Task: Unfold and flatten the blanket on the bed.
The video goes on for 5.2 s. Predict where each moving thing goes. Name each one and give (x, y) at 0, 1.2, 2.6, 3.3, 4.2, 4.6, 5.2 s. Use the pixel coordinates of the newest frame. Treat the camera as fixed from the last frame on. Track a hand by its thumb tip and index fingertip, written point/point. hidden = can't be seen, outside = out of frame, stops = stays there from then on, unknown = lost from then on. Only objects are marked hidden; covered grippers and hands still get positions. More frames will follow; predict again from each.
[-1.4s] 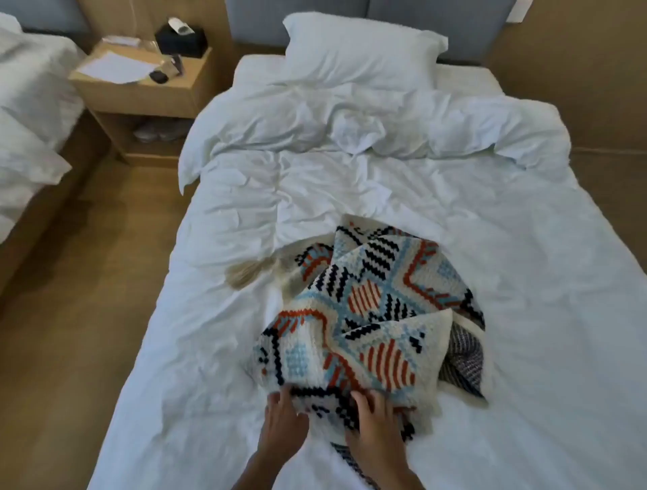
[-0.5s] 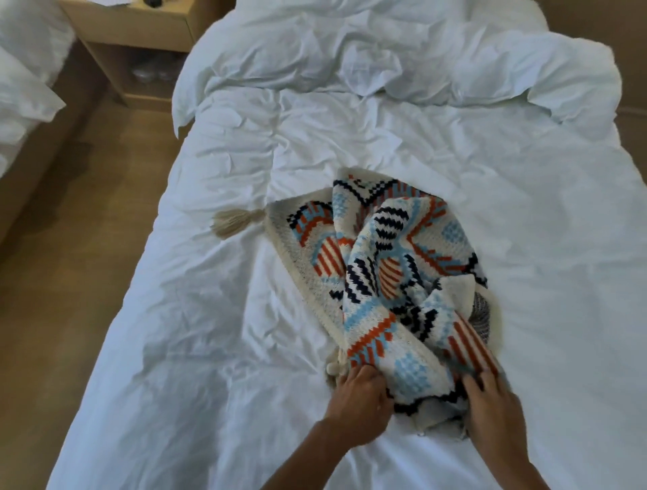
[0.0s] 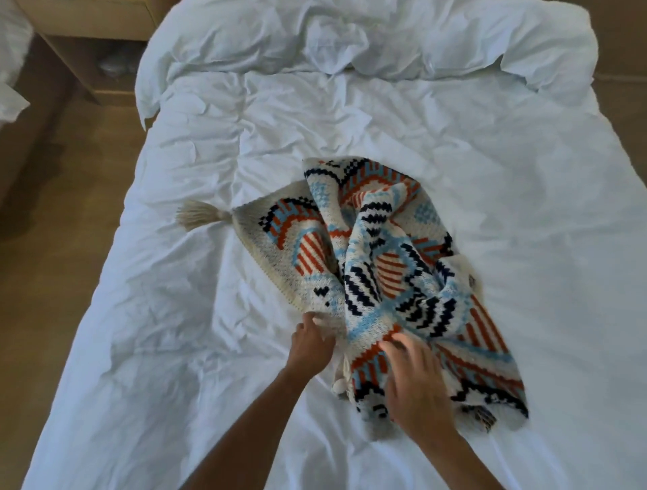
patterned knit blanket with tassels: (389, 281) (369, 282) (383, 317) (363, 312) (307, 331) (300, 339) (290, 340)
left hand: (332, 334)/(320, 315) (268, 341)/(245, 328) (276, 401)/(279, 402) (266, 489)/(257, 477) (161, 488)/outside outside (115, 448)/(96, 443)
right hand: (388, 363)/(387, 346) (318, 378)/(323, 342) (376, 421)/(380, 417) (276, 414)/(230, 396) (187, 418)/(150, 400) (162, 430)/(159, 419) (180, 364)/(168, 346)

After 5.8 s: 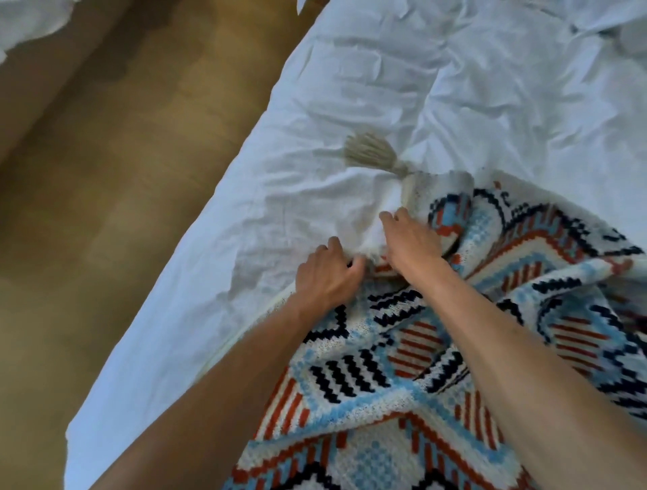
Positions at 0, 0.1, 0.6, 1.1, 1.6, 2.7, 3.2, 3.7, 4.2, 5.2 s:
patterned knit blanket with tassels: (505, 338) (508, 338) (512, 321) (469, 294) (429, 297) (468, 332) (461, 349) (464, 367) (475, 360) (534, 396)
left hand: (363, 251)/(340, 251) (368, 262)/(352, 272) (312, 230)/(305, 236) (280, 221)/(276, 231) (286, 243)/(285, 249) (256, 283)/(248, 296) (208, 389)/(191, 399) (134, 455)/(111, 466) (256, 477)/(256, 447) outside
right hand: (394, 245)/(384, 212) (412, 261)/(400, 228) (376, 179)/(376, 173) (321, 165)/(299, 128) (347, 138)/(337, 127) (304, 398)/(305, 372) outside outside outside outside

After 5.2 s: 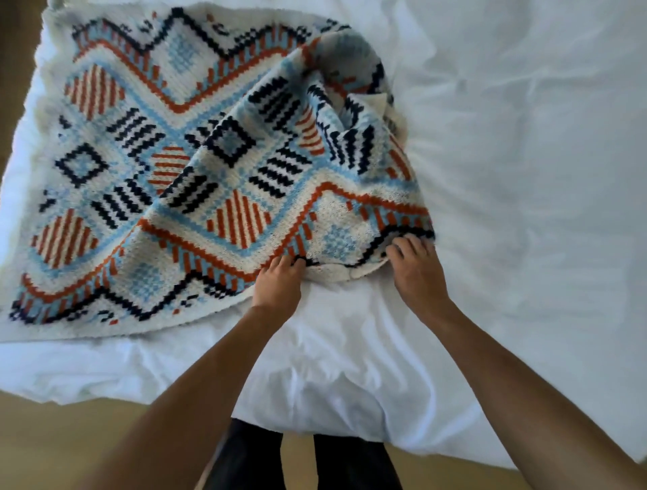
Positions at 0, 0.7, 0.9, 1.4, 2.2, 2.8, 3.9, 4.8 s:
patterned knit blanket with tassels: (231, 162) (249, 181) (250, 180) (219, 181) (231, 189) (321, 187) (343, 184) (295, 173)
left hand: (289, 275)/(300, 257) (338, 299)/(333, 300) (358, 263)/(358, 240) (236, 235)/(233, 221) (309, 262)/(312, 240) (506, 231)/(536, 219) (497, 225)/(503, 216) (426, 166)/(428, 140)
right hand: (404, 261)/(397, 257) (424, 289)/(446, 261) (386, 271)/(405, 249) (295, 309)/(299, 286) (383, 302)/(383, 293) (567, 332)/(570, 349) (524, 317)/(529, 323) (504, 208)/(505, 194)

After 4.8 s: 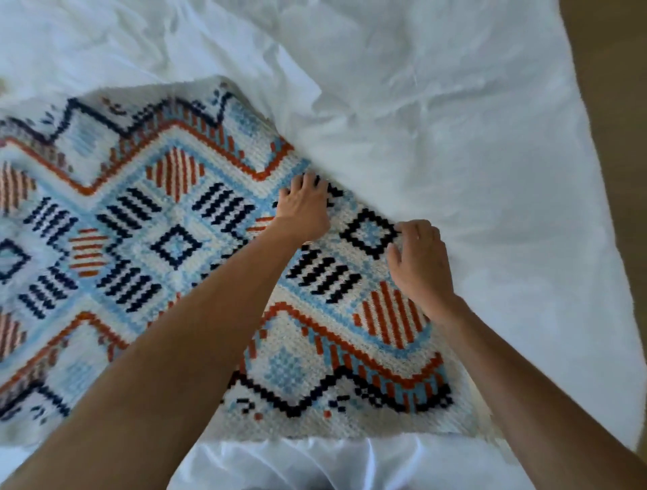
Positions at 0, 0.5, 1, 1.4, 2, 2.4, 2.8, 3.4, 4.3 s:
patterned knit blanket with tassels: (177, 248) (173, 245) (174, 254) (175, 266) (159, 288) (157, 288) (156, 289) (153, 286) (180, 222)
left hand: (321, 209)/(321, 182) (292, 190)/(298, 160) (245, 225)/(242, 218) (236, 208)/(236, 182) (191, 303)/(188, 292) (195, 303)/(191, 294) (186, 310)/(178, 299) (181, 284)/(179, 275) (275, 90)/(282, 83)
right hand: (397, 241)/(400, 226) (337, 204)/(334, 187) (283, 242)/(286, 233) (263, 283)/(253, 233) (235, 291)/(211, 238) (221, 272)/(205, 250) (204, 258)/(196, 256) (209, 252)/(204, 251) (416, 46)/(414, 28)

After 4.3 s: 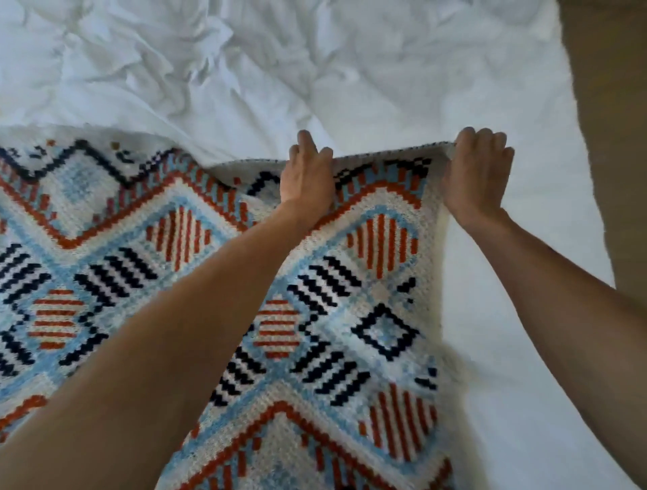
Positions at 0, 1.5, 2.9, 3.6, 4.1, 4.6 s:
patterned knit blanket with tassels: (187, 318) (204, 299) (226, 356) (218, 404) (127, 415) outside
left hand: (312, 171)/(319, 164) (372, 220)/(363, 191) (426, 419)/(451, 382) (471, 446)/(445, 416) (320, 380)/(322, 397) (117, 363)/(126, 367)
right hand: (470, 158)/(469, 139) (410, 229)/(421, 206) outside outside outside outside

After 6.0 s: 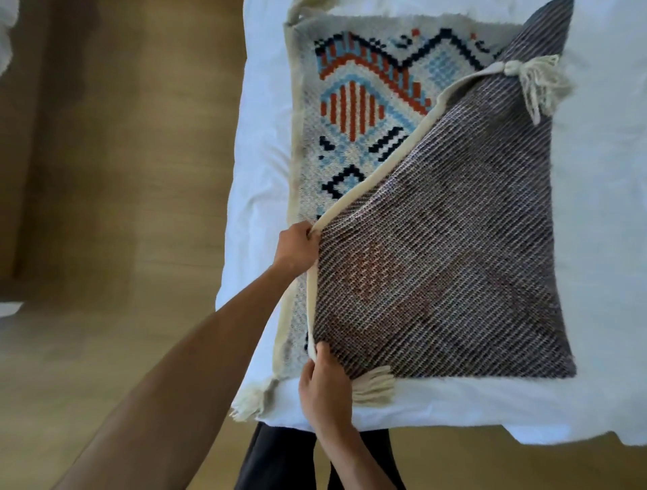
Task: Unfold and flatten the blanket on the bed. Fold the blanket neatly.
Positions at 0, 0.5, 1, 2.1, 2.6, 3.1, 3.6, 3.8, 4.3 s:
left hand: (313, 228)/(313, 241) (301, 273)/(296, 285) (285, 379)/(280, 361) (38, 454)/(58, 446) outside outside outside outside outside
right hand: (311, 354)/(311, 348) (297, 361)/(288, 349) (290, 332)/(282, 320) (150, 393)/(151, 392) outside (82, 165)/(87, 177) (184, 48)/(179, 57) (215, 17)/(210, 28) (260, 44)/(270, 56)

